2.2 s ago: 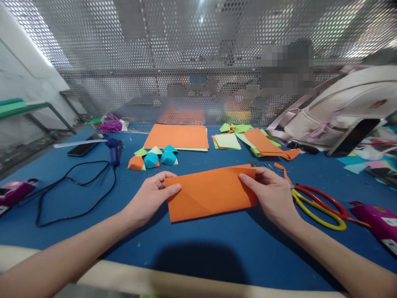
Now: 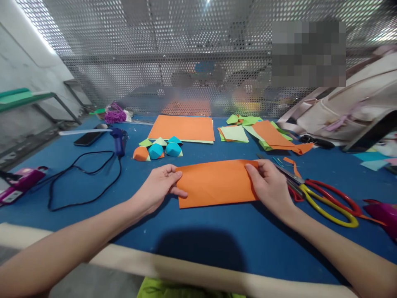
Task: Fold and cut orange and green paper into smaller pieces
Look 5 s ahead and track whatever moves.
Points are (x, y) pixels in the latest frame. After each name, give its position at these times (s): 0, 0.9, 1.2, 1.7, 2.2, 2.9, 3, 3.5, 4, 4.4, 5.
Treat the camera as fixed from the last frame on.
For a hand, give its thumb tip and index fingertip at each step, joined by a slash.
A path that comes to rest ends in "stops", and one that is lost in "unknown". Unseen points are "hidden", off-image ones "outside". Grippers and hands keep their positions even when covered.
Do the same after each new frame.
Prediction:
orange paper sheet: (218, 183) (213, 186) (213, 186) (210, 186) (211, 184) stops
left hand: (187, 173)/(179, 176) (182, 181)/(198, 177) (186, 191)/(203, 191) (195, 200)/(210, 197) (188, 206)/(205, 210) (179, 218)/(193, 212) (196, 195)/(200, 197) (211, 199)/(205, 174) (179, 197)/(172, 174) (208, 227)/(207, 191) (203, 241)/(215, 204)
right hand: (247, 165)/(248, 168) (237, 172)/(238, 163) (241, 172)/(234, 167) (233, 185)/(217, 180) (236, 199)/(218, 204) (249, 196)/(234, 192) (217, 193)/(203, 178) (205, 198)/(211, 172) (234, 195)/(239, 171) (218, 231)/(212, 192) (236, 259)/(219, 204)

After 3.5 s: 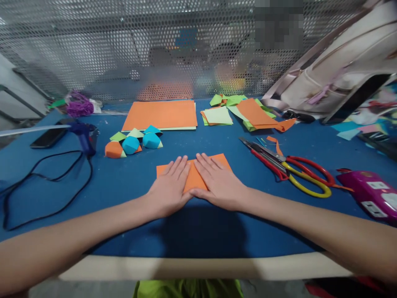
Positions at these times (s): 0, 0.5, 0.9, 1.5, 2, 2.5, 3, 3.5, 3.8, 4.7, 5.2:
orange paper sheet: (194, 174) (194, 175) (195, 174) (194, 173) (193, 177) (193, 177) (193, 177) (193, 176) (192, 177) (185, 171) (186, 180)
left hand: (194, 189)/(188, 164) (159, 193)/(152, 169) (191, 218)/(190, 181) (185, 234)/(197, 195) (157, 260)/(175, 217) (154, 256)/(167, 213) (162, 255)/(174, 211) (173, 197)/(173, 178) (178, 181)/(179, 159) (170, 163)/(169, 164) (172, 185)/(171, 195)
right hand: (186, 190)/(193, 161) (216, 183)/(221, 156) (200, 222)/(195, 182) (218, 246)/(201, 193) (253, 209)/(240, 180) (229, 236)/(216, 195) (237, 232)/(224, 195) (221, 158)/(213, 152) (221, 152)/(215, 152) (219, 166)/(219, 170) (238, 174)/(230, 168)

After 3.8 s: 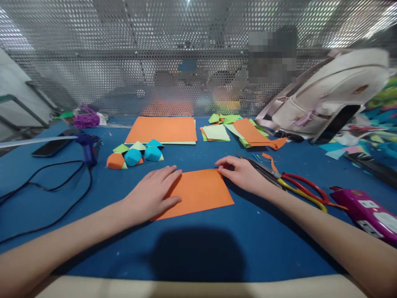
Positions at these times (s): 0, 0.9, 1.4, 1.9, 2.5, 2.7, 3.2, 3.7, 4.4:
orange paper sheet: (192, 192) (186, 185) (187, 194) stops
red and black utility knife: (257, 168) (257, 168) (257, 168) (263, 175) (257, 173) (259, 185) (261, 196) (259, 195) (257, 197)
left hand: (179, 196)/(180, 173) (172, 177)/(171, 177) (173, 199)/(172, 209) unknown
right hand: (221, 167)/(215, 167) (219, 181)/(219, 185) (237, 190)/(229, 184) (275, 185)/(268, 181) (266, 181)/(258, 172) (270, 193)/(257, 181) (269, 202)/(256, 192) (267, 201)/(253, 192) (270, 204)/(254, 194)

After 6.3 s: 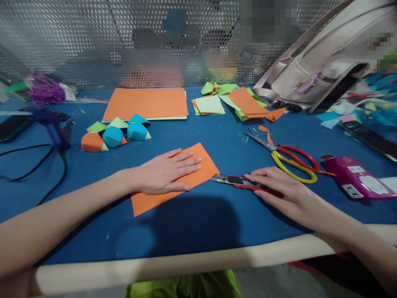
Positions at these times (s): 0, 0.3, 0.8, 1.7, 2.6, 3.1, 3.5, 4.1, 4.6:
red and black utility knife: (244, 183) (242, 184) (236, 186) (225, 191) (213, 196) (208, 199) (201, 201) (196, 205) (187, 210)
left hand: (190, 189)/(200, 167) (190, 189)/(200, 166) (185, 179)/(200, 168) (186, 181)/(200, 169) stops
right hand: (256, 191)/(241, 179) (254, 191)/(238, 180) (249, 194)/(233, 183) (237, 200)/(222, 188) (228, 203)/(212, 192) (221, 205)/(203, 194) (216, 208)/(198, 198) (209, 211)/(191, 202) (202, 217)/(183, 206)

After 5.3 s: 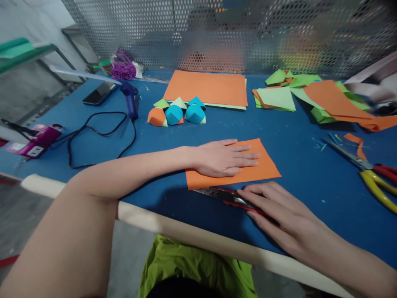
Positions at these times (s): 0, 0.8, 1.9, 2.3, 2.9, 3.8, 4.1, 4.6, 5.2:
orange paper sheet: (231, 165) (227, 164) (224, 163) (226, 164) (225, 159) (243, 117) (243, 122) (241, 140) (242, 145)
red and black utility knife: (234, 199) (312, 146) (346, 153) stops
left hand: (239, 173)/(256, 165) (239, 171)/(251, 163) (240, 170)/(245, 166) (243, 168)/(244, 166) (237, 133)/(240, 127) (241, 115)/(237, 105) (241, 120)/(239, 109) (237, 120)/(236, 112) (231, 125)/(235, 120)
right hand: (252, 210)/(232, 194) (329, 161)/(319, 146) (256, 146)/(249, 141) (255, 145)/(254, 144) (258, 146)/(245, 138) (256, 121)/(258, 126) (258, 120)/(258, 122) (258, 124)/(249, 120) (258, 132)/(251, 130)

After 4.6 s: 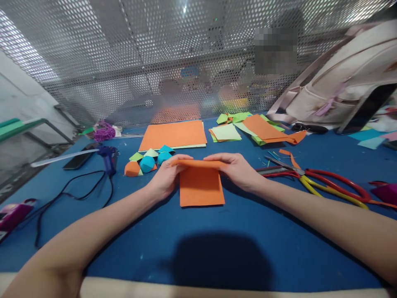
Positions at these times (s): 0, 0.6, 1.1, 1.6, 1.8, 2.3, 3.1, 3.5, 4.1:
orange paper sheet: (201, 180) (203, 184) (204, 177) (206, 177) (205, 176) (198, 168) (205, 179) (205, 200) (200, 206)
left hand: (193, 165)/(192, 159) (192, 168)/(193, 165) (185, 159)/(198, 159) (200, 172)/(198, 163) (199, 173)/(197, 163) (193, 168)/(195, 159) (177, 146)/(188, 156) (196, 191)/(191, 185) (191, 196)/(186, 202)
right hand: (209, 165)/(203, 162) (210, 171)/(204, 171) (215, 167)/(206, 165) (214, 165)/(206, 165) (216, 165)/(206, 165) (220, 168)/(201, 162) (218, 163)/(218, 168) (220, 182)/(221, 187) (218, 189)/(219, 195)

